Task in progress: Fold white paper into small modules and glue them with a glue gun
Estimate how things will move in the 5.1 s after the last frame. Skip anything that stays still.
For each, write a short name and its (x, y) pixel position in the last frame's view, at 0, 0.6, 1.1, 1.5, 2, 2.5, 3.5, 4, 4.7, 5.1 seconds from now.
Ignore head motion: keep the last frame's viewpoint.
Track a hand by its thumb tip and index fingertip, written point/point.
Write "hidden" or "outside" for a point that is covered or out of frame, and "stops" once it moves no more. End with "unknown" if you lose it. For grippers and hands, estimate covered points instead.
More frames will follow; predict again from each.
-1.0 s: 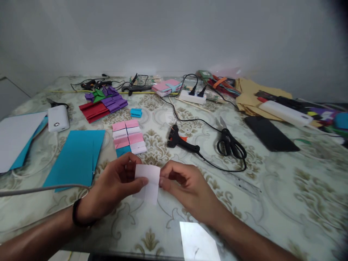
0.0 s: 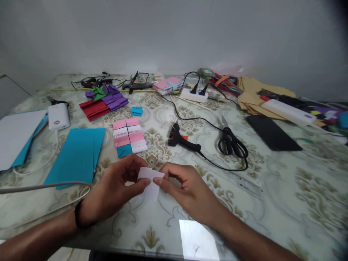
small white folded paper: (150, 183) (152, 193) (157, 206) (157, 214) (149, 195) (158, 195) (155, 199) (153, 184) (152, 191) (152, 193)
left hand: (149, 178)/(146, 173) (148, 189)/(158, 191) (146, 202)/(168, 202) (143, 210)/(173, 204) (141, 188)/(162, 188) (149, 196)/(155, 196) (146, 199)/(144, 202) (152, 184)/(152, 188) (153, 191)/(158, 196) (154, 195)/(162, 195)
right hand: (153, 178)/(165, 190) (160, 187)/(159, 198) (163, 198)/(158, 208) (166, 205)/(165, 216) (177, 189)/(181, 197) (168, 189)/(164, 199) (165, 196)/(165, 205) (156, 188)/(159, 191) (158, 189)/(156, 198) (161, 189)/(158, 197)

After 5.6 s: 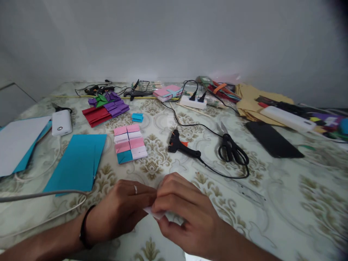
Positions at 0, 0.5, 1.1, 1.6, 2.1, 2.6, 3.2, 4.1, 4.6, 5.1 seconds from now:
small white folded paper: (154, 212) (158, 226) (155, 227) (150, 219) (148, 214) (148, 216) (148, 219) (154, 209) (158, 218) (156, 226)
left hand: (149, 200)/(159, 213) (151, 205)/(150, 226) (157, 218)/(166, 218) (157, 224)/(167, 207) (152, 208)/(162, 213) (156, 208)/(158, 216) (160, 218)/(162, 222) (153, 200)/(154, 218) (158, 212)/(162, 218) (159, 214)/(156, 226)
right hand: (159, 204)/(154, 218) (162, 219)/(159, 231) (170, 216)/(168, 227) (169, 208)/(170, 220) (162, 211)/(161, 216) (158, 208)/(154, 218) (162, 209)/(160, 222) (162, 206)/(159, 219) (164, 209)/(160, 223) (158, 216)/(156, 229)

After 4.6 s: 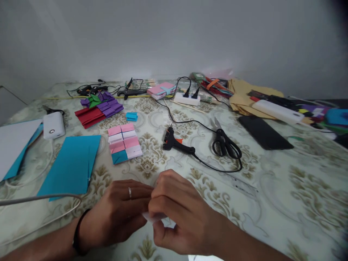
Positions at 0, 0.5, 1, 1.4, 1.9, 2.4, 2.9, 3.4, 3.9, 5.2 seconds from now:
small white folded paper: (152, 217) (150, 225) (151, 227) (149, 225) (146, 229) (143, 221) (144, 222) (148, 213) (152, 234) (142, 220)
left hand: (153, 211)/(157, 216) (153, 213)/(150, 225) (150, 232)/(159, 225) (151, 228)/(162, 221) (141, 235)/(162, 218) (154, 215)/(156, 219) (152, 221)/(159, 222) (151, 215)/(163, 212) (153, 219)/(155, 230) (152, 217)/(158, 215)
right hand: (158, 207)/(153, 222) (152, 215)/(150, 228) (159, 217)/(155, 229) (158, 214)/(157, 227) (163, 214)/(160, 225) (153, 213)/(151, 225) (156, 213)/(155, 227) (163, 205)/(161, 221) (154, 220)/(155, 238) (152, 212)/(152, 227)

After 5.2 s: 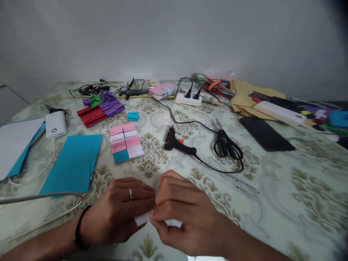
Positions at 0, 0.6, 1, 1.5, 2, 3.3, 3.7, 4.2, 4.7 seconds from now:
small white folded paper: (144, 218) (142, 218) (146, 209) (148, 227) (144, 225) (140, 214) (151, 211) (152, 212) (151, 186)
left hand: (154, 216)/(160, 214) (149, 227)/(168, 211) (145, 200)/(156, 206) (151, 221)/(163, 215) (150, 220)/(163, 216) (148, 217)/(167, 206) (148, 207)/(162, 211) (152, 211)/(163, 218) unknown
right hand: (153, 211)/(154, 226) (156, 213)/(157, 226) (148, 211)/(152, 221) (156, 212)/(154, 225) (153, 210)/(151, 223) (157, 204)/(159, 213) (154, 203)/(156, 215) (155, 203)/(156, 213) (155, 185)/(164, 194)

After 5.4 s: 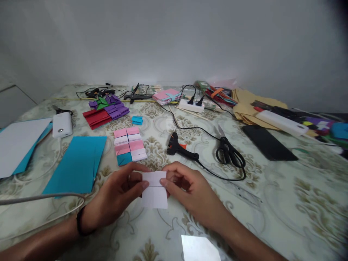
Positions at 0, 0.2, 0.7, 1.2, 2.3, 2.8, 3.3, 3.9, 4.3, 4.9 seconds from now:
small white folded paper: (154, 189) (155, 188) (157, 189) (152, 180) (157, 180) (157, 179) (156, 182) (155, 180) (154, 181) (154, 200)
left hand: (149, 182)/(149, 176) (147, 183)/(149, 181) (144, 194)/(152, 170) (146, 180)/(148, 173) (146, 187)/(149, 170) (146, 188)/(152, 181) (146, 192)/(145, 194) (143, 189)/(142, 194) (140, 190)/(137, 182) (141, 206)/(151, 201)
right hand: (160, 180)/(161, 180) (162, 180)/(161, 181) (169, 184)/(165, 194) (170, 178)/(162, 183) (163, 191)/(154, 178) (164, 182)/(157, 181) (165, 188)/(160, 189) (163, 186)/(163, 189) (160, 185)/(163, 190) (159, 197)/(158, 198)

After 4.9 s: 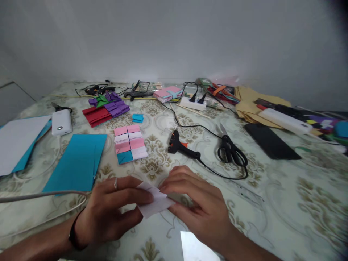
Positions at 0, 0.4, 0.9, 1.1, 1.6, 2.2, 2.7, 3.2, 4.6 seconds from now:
small white folded paper: (155, 199) (154, 207) (151, 212) (151, 200) (156, 178) (157, 179) (154, 190) (159, 223) (155, 185)
left hand: (142, 205)/(152, 200) (137, 211)/(151, 204) (142, 208)/(154, 210) (143, 202)/(142, 190) (154, 189)/(151, 194) (154, 186)/(153, 204) (150, 190)/(150, 195) (148, 218)/(158, 217) (147, 183)/(147, 186)
right hand: (160, 196)/(159, 197) (160, 198)/(159, 202) (164, 206)/(162, 211) (158, 201)/(160, 207) (161, 179)/(165, 193) (155, 183)/(158, 192) (158, 190)/(159, 196) (163, 214)/(165, 222) (166, 184)/(164, 192)

